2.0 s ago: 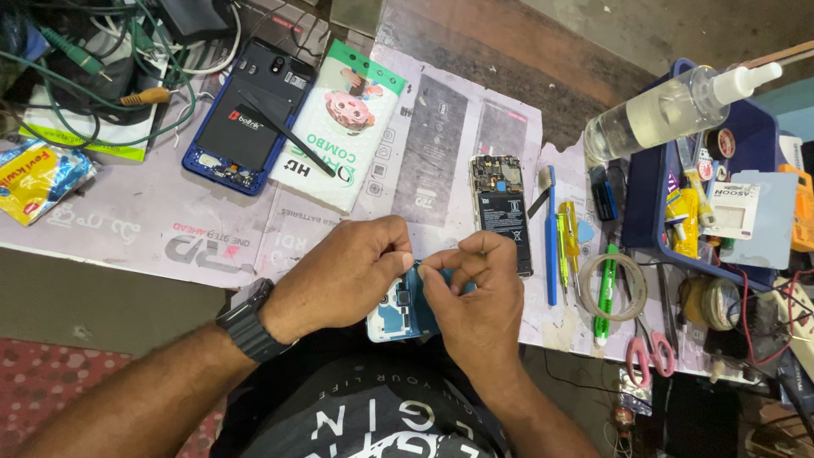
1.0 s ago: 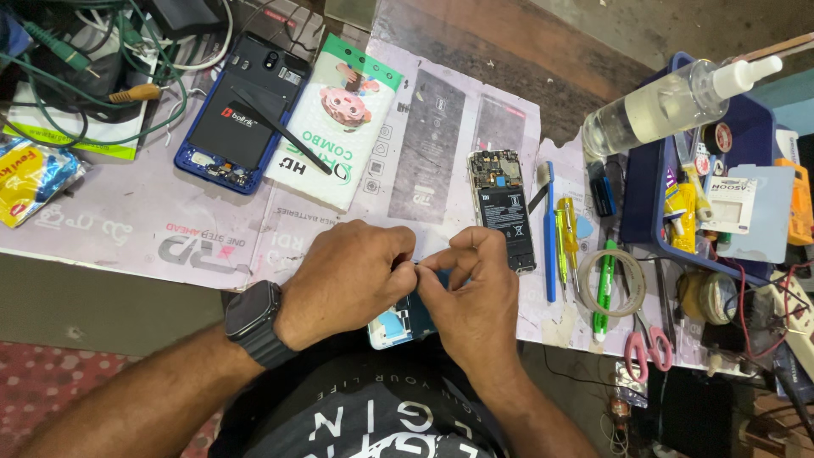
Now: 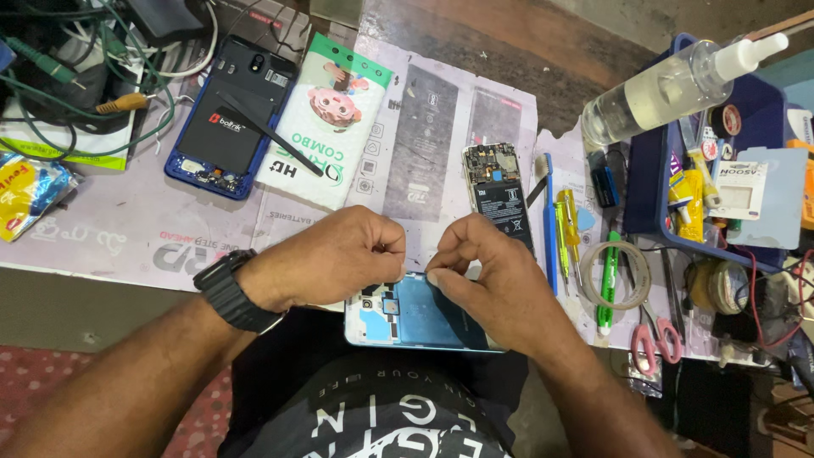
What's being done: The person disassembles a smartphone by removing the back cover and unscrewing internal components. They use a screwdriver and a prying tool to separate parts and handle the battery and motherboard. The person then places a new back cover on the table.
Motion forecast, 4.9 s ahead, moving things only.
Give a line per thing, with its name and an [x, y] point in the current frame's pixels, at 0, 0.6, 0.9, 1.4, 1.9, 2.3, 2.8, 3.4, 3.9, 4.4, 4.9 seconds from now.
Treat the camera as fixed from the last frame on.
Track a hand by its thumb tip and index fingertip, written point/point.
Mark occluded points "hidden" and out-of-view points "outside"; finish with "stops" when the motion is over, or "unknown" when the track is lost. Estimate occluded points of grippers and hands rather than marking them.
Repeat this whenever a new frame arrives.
light blue phone back cover: [424, 313] [426, 317] [424, 320] [422, 321] [421, 321] [418, 321] [421, 325] [411, 282] [394, 283] [401, 293] [398, 302]
left hand: [401, 271]/[393, 284] [402, 270]/[389, 281] [403, 266]/[391, 279] [404, 266]/[393, 279] [404, 265]/[393, 278] [405, 265]/[392, 276] [405, 267]/[393, 279] [402, 239]/[415, 185] [380, 190]/[406, 188] [407, 208]/[419, 193] [417, 218]/[426, 206]
right hand: [435, 277]/[444, 257] [428, 277]/[438, 251] [424, 275]/[436, 251] [416, 277]/[429, 251] [416, 272]/[428, 254] [414, 274]/[427, 254] [430, 285]/[438, 265] [434, 261]/[463, 229] [437, 268]/[430, 259] [433, 260]/[423, 264] [424, 270]/[425, 279]

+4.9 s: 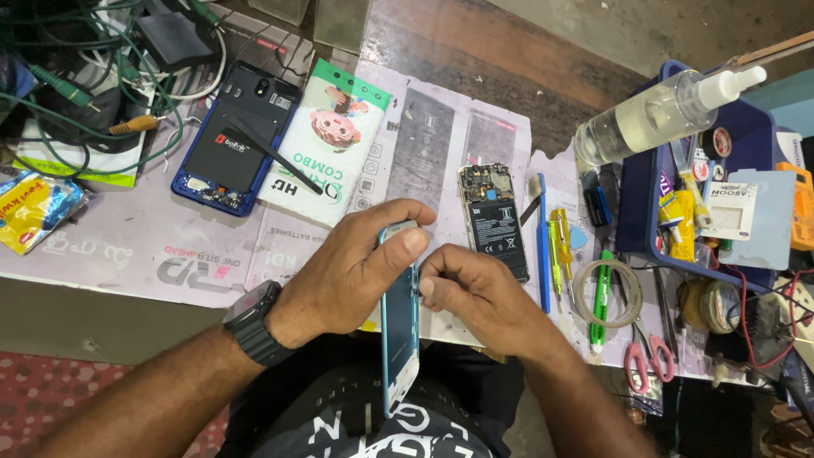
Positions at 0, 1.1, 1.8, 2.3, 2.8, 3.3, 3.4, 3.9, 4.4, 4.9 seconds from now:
light blue phone back cover: [401, 317] [400, 322] [406, 321] [409, 322] [411, 317] [398, 307] [399, 306] [381, 289] [383, 287] [388, 288]
green precision screwdriver: [555, 261] [555, 261] [555, 261] [555, 261] [555, 261] [555, 261] [555, 261] [555, 261] [554, 254] [606, 233]
left hand: [419, 237]/[428, 225] [428, 244]/[432, 232] [439, 251]/[433, 218] [443, 253]/[438, 221] [435, 245]/[434, 216] [395, 229]/[425, 209] [392, 225]/[424, 208] [398, 206]/[407, 209] [406, 200]/[410, 213] [411, 203]/[413, 216]
right hand: [426, 285]/[427, 295] [426, 287]/[428, 289] [420, 281]/[431, 279] [427, 279]/[446, 289] [429, 279]/[438, 281] [441, 309]/[440, 289] [464, 311]/[469, 296] [567, 294]/[574, 270] [549, 275]/[560, 253] [576, 266]/[590, 258]

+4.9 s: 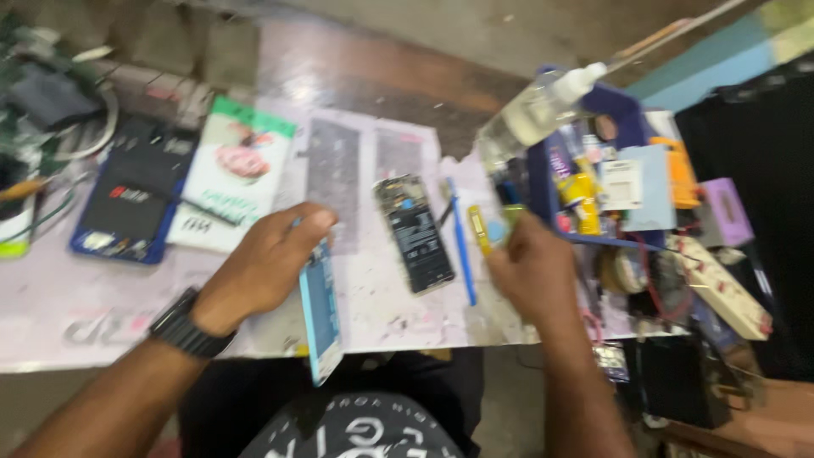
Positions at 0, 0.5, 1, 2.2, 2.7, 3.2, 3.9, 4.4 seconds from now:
green precision screwdriver: [513, 214] [387, 273] [375, 263] [373, 265] [376, 266] [376, 264] [377, 269] [375, 274]
right hand: [497, 249]/[508, 239] [379, 281]/[383, 266] [363, 270]/[366, 255] [364, 270]/[367, 256] stops

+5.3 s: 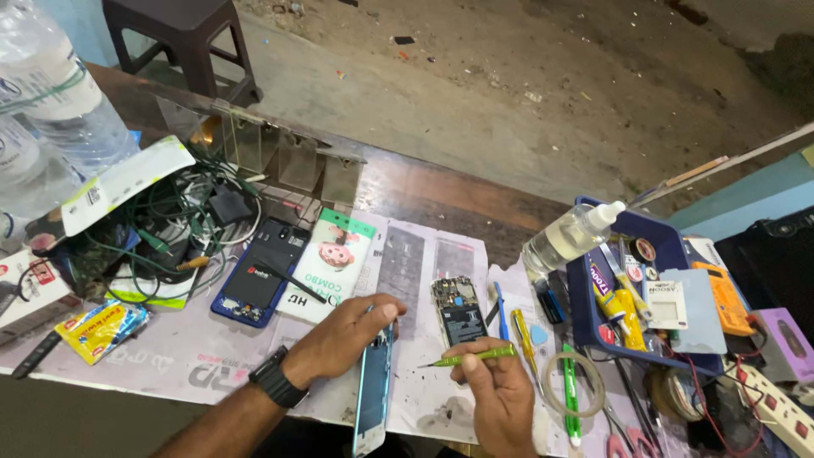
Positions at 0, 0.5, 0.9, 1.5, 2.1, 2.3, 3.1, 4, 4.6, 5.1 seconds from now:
light blue phone back cover: [374, 382] [381, 381] [388, 363] [388, 359] [385, 335] [382, 347] [377, 347] [378, 329] [409, 325] [386, 337]
green precision screwdriver: [471, 356] [438, 381] [450, 371] [446, 399] [453, 368] [445, 364] [429, 380] [449, 369] [445, 392] [440, 394]
left hand: [388, 310]/[400, 314] [375, 294]/[413, 298] [388, 352]/[396, 328] [394, 344]/[404, 320] [386, 337]/[380, 307] [390, 339]/[373, 296] [395, 343]/[369, 304] [372, 343]/[361, 304] [383, 333]/[384, 319] [370, 364]/[376, 346]
right hand: [471, 360]/[467, 351] [407, 397]/[408, 379] [415, 378]/[418, 370] [398, 400]/[409, 381] [413, 374]/[418, 347] [403, 373]/[409, 349] [394, 379]/[399, 362] [442, 359]/[417, 365] [434, 391]/[437, 378] [430, 394]/[432, 380]

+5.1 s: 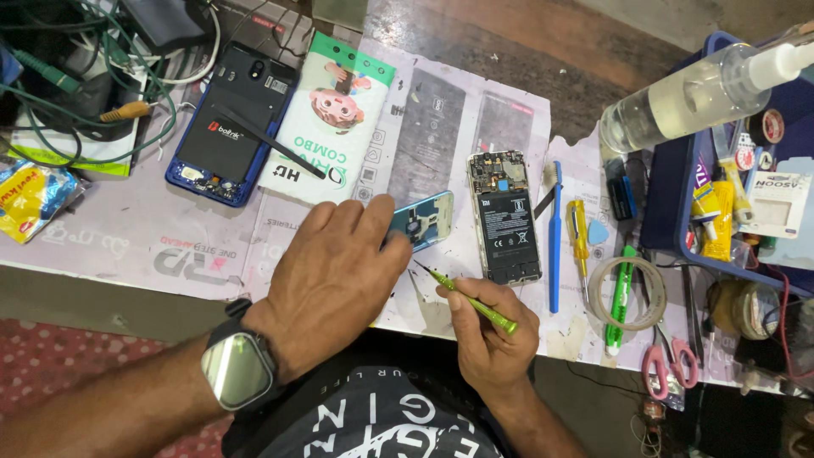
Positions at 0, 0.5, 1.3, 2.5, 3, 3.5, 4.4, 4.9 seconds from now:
light blue phone back cover: [407, 229] [397, 232] [399, 233] [400, 232] [398, 232] [399, 229] [415, 222] [378, 206]
green precision screwdriver: [471, 299] [460, 293] [457, 290] [457, 289] [457, 288] [462, 286] [582, 286] [582, 274]
left hand: [384, 262]/[392, 239] [373, 279]/[380, 256] [372, 281]/[379, 258] [373, 282]/[384, 254] [373, 282]/[387, 251] [375, 280]/[385, 254] [392, 218]/[406, 187] [368, 203]/[371, 153]
right hand: [457, 298]/[461, 282] [450, 293]/[456, 279] [446, 289]/[450, 276] [444, 286]/[448, 273] [443, 284]/[447, 274] [450, 283]/[451, 274] [550, 285]/[589, 255] [696, 352]/[710, 341]

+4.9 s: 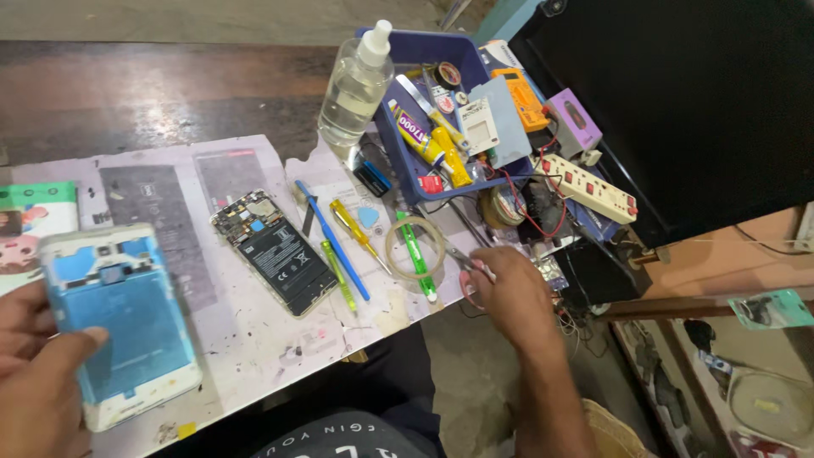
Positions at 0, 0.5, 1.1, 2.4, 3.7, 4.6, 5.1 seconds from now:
light blue phone back cover: [121, 326] [165, 312] [143, 313] [146, 333] [138, 335] [126, 388] [121, 382]
pink-handled scissors: [468, 262] [481, 257] [401, 301] [245, 309] [334, 303] [431, 235] [433, 228]
left hand: [101, 331]/[77, 282] [141, 313]/[154, 271] [124, 331]/[134, 290] [133, 354]/[137, 313] [126, 350]/[138, 316] [100, 383]/[130, 319] [100, 376]/[129, 313]
right hand: [469, 266]/[475, 252] [494, 270]/[506, 250] [379, 334]/[382, 291] [258, 376]/[259, 318] [311, 348]/[316, 286] [432, 265]/[447, 249] [447, 252]/[450, 240]

